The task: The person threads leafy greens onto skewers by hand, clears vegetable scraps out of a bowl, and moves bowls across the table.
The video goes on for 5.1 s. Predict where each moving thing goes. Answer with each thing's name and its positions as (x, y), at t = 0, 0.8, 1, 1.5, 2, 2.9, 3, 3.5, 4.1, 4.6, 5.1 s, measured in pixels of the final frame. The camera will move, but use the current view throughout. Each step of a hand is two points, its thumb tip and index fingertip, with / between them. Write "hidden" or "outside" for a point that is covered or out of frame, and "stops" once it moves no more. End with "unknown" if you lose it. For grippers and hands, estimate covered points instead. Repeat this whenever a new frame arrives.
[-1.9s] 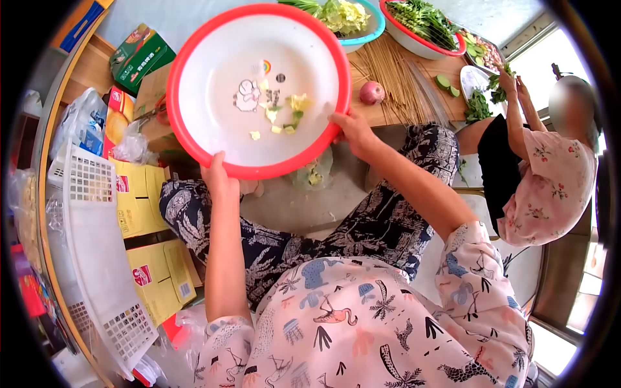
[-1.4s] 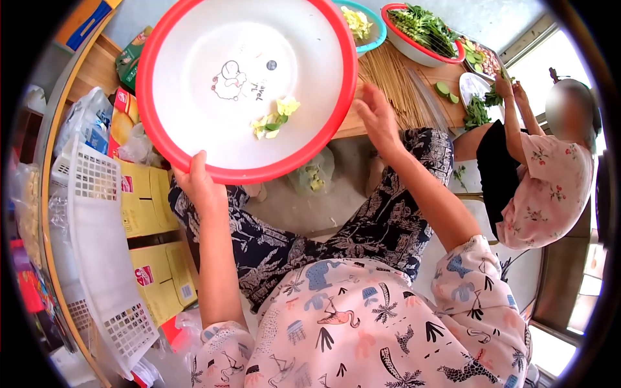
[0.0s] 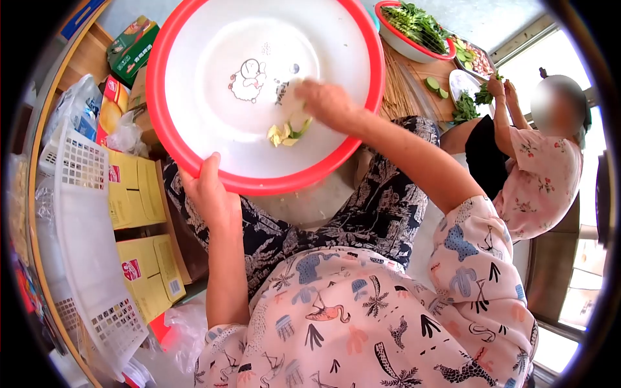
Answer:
white basin with red rim and cartoon sheep print: (265, 82) (270, 91) (275, 95) (270, 92) (271, 94) (235, 102) (219, 103) (188, 114) (219, 97) (231, 91) (229, 83)
handful of vegetable scraps: (288, 130) (290, 143) (294, 146) (298, 132) (294, 144) (337, 144) (343, 163) (308, 165) stops
left hand: (213, 155)/(192, 137) (218, 150)/(197, 133) (222, 149)/(202, 133) (217, 145)/(195, 127) (220, 146)/(196, 128) (191, 153)/(169, 139) (177, 155)/(154, 141) (149, 167)/(123, 160) (178, 156)/(150, 142) (188, 163)/(159, 144) (186, 162)/(156, 146)
right hand: (307, 104)/(301, 95) (288, 155)/(286, 149) (290, 156)/(286, 154) (301, 135)/(295, 131) (294, 151)/(288, 145) (326, 127)/(317, 127) (334, 147)/(326, 149) (307, 159)/(305, 161) (297, 102)/(293, 96) (272, 116)/(272, 117) (293, 93)/(281, 89)

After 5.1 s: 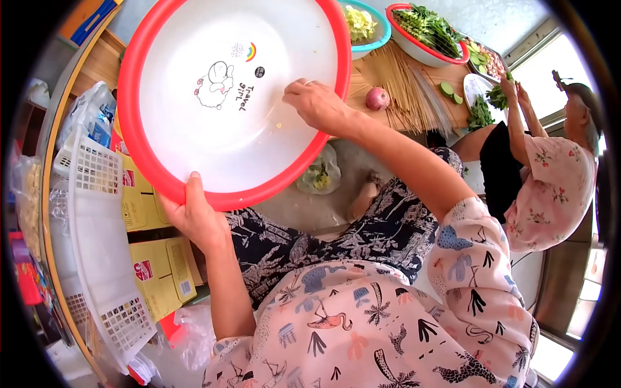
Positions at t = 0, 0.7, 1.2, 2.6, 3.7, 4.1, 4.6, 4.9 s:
white basin with red rim and cartoon sheep print: (234, 97) (260, 85) (260, 89) (229, 84) (256, 72) (255, 76) (240, 71) (240, 61)
left hand: (193, 175)/(165, 159) (208, 175)/(184, 159) (209, 175)/(182, 157) (180, 174)/(155, 162) (182, 161)/(162, 151) (180, 160)/(164, 153) (161, 168)/(149, 164) (161, 175)/(144, 164)
right hand: (301, 103)/(289, 99) (318, 93)/(306, 83) (281, 125)/(265, 124) (276, 128)/(257, 126) (318, 135)/(300, 133) (300, 141)/(281, 139) (348, 83)/(331, 61) (341, 97)/(318, 76)

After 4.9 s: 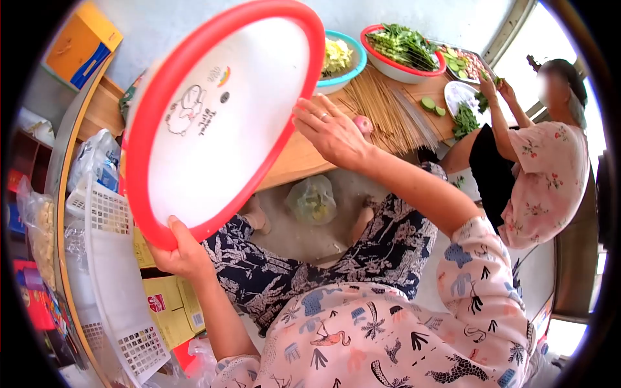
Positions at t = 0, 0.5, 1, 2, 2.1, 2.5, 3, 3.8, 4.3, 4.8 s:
white basin with red rim and cartoon sheep print: (221, 121) (240, 145) (259, 155) (257, 139) stops
blue-rimmed basin of skewered greens: (340, 60) (340, 60) (340, 60) (340, 60) (340, 60) (340, 60) (340, 60) (340, 60) (312, 55) (301, 33)
left hand: (168, 219)/(153, 210) (209, 207)/(192, 193) (227, 192)/(217, 180) (183, 171)/(178, 160) (182, 176)/(183, 164) (215, 196)/(210, 190) (225, 193)/(221, 187) (213, 193)/(213, 186) (212, 189)/(212, 181) (214, 185)/(213, 178)
right hand: (319, 134)/(296, 118) (334, 167)/(329, 161) (352, 155)/(345, 156) (343, 155)/(343, 166) (327, 155)/(326, 165) (288, 194)/(292, 192) (299, 215)/(302, 209) (323, 86)/(324, 93) (319, 75)/(319, 81) (324, 59)/(323, 64)

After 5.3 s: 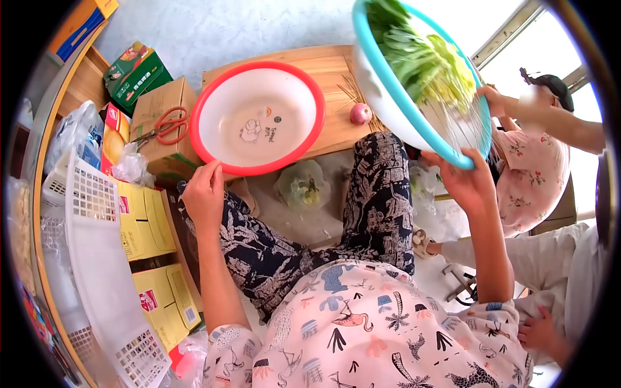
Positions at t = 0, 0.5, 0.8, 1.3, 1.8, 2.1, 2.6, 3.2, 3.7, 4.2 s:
white basin with red rim and cartoon sheep print: (257, 118) (257, 118) (257, 118) (257, 117) (279, 118) (280, 127) (277, 120) (242, 89) (269, 87) (271, 80)
blue-rimmed basin of skewered greens: (422, 82) (572, 122) hidden hidden hidden hidden hidden hidden hidden hidden
left hand: (218, 168)/(217, 163) (215, 171)/(214, 166) (204, 164)/(192, 150) (240, 154)/(225, 155) (254, 180)/(219, 156) (260, 203)/(220, 178) (236, 210)/(195, 189) (205, 142)/(190, 131) (239, 111)/(224, 113) (207, 105)/(197, 108)
right hand: (461, 148)/(450, 147) (568, 241)/(557, 206) (464, 194)/(451, 182) (372, 156)/(361, 155) (349, 111)/(375, 81) (350, 111)/(374, 85) (377, 107)/(370, 108) (366, 148)/(365, 149) (361, 166)/(361, 164) (356, 169)/(358, 167)

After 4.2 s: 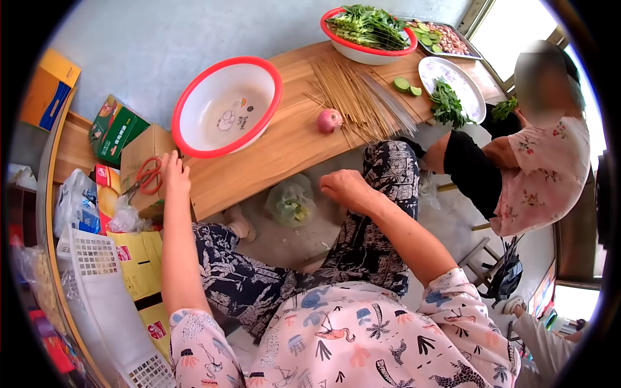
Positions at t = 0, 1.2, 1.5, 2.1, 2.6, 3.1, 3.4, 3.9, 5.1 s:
red onion: (329, 121) (329, 121) (329, 121) (323, 123) (302, 134) (296, 133) stops
left hand: (172, 151)/(167, 154) (184, 210)/(181, 206) (187, 209)/(183, 205) (196, 205)/(193, 204) (209, 198)/(205, 197) (214, 191)/(210, 186) (217, 190)/(212, 185) (212, 193)/(207, 189) (210, 195)/(205, 192)
right hand: (321, 191)/(325, 187) (336, 116)/(337, 110) (334, 129)/(334, 113) (330, 130)/(321, 114) (305, 143)/(299, 126) (314, 128)/(309, 117) (325, 131)/(318, 127) (352, 135)/(347, 132) (385, 157)/(385, 159)

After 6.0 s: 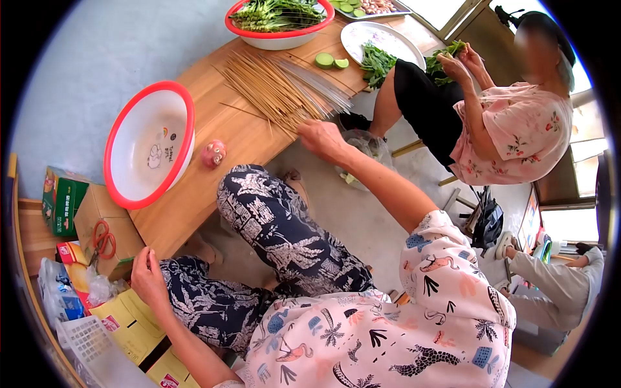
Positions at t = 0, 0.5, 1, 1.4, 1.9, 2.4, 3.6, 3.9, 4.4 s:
pile of bamboo skewers: (269, 91) (272, 88) (272, 88) (272, 88) (279, 83) (274, 89) stops
left hand: (150, 253)/(146, 250) (152, 251)/(148, 249) (151, 248)/(148, 246) (152, 246)/(148, 244) (152, 248)/(148, 245) (152, 247)/(147, 244) (156, 277)/(153, 285) (156, 276)/(152, 281) (150, 276)/(149, 283)
right hand: (306, 137)/(305, 136) (244, 121)/(238, 113) (247, 123)/(235, 115) (251, 111)/(247, 102) (257, 99)/(256, 91) (282, 174)/(274, 180) (307, 234)/(305, 234) (308, 228)/(306, 228) (321, 201)/(316, 203)

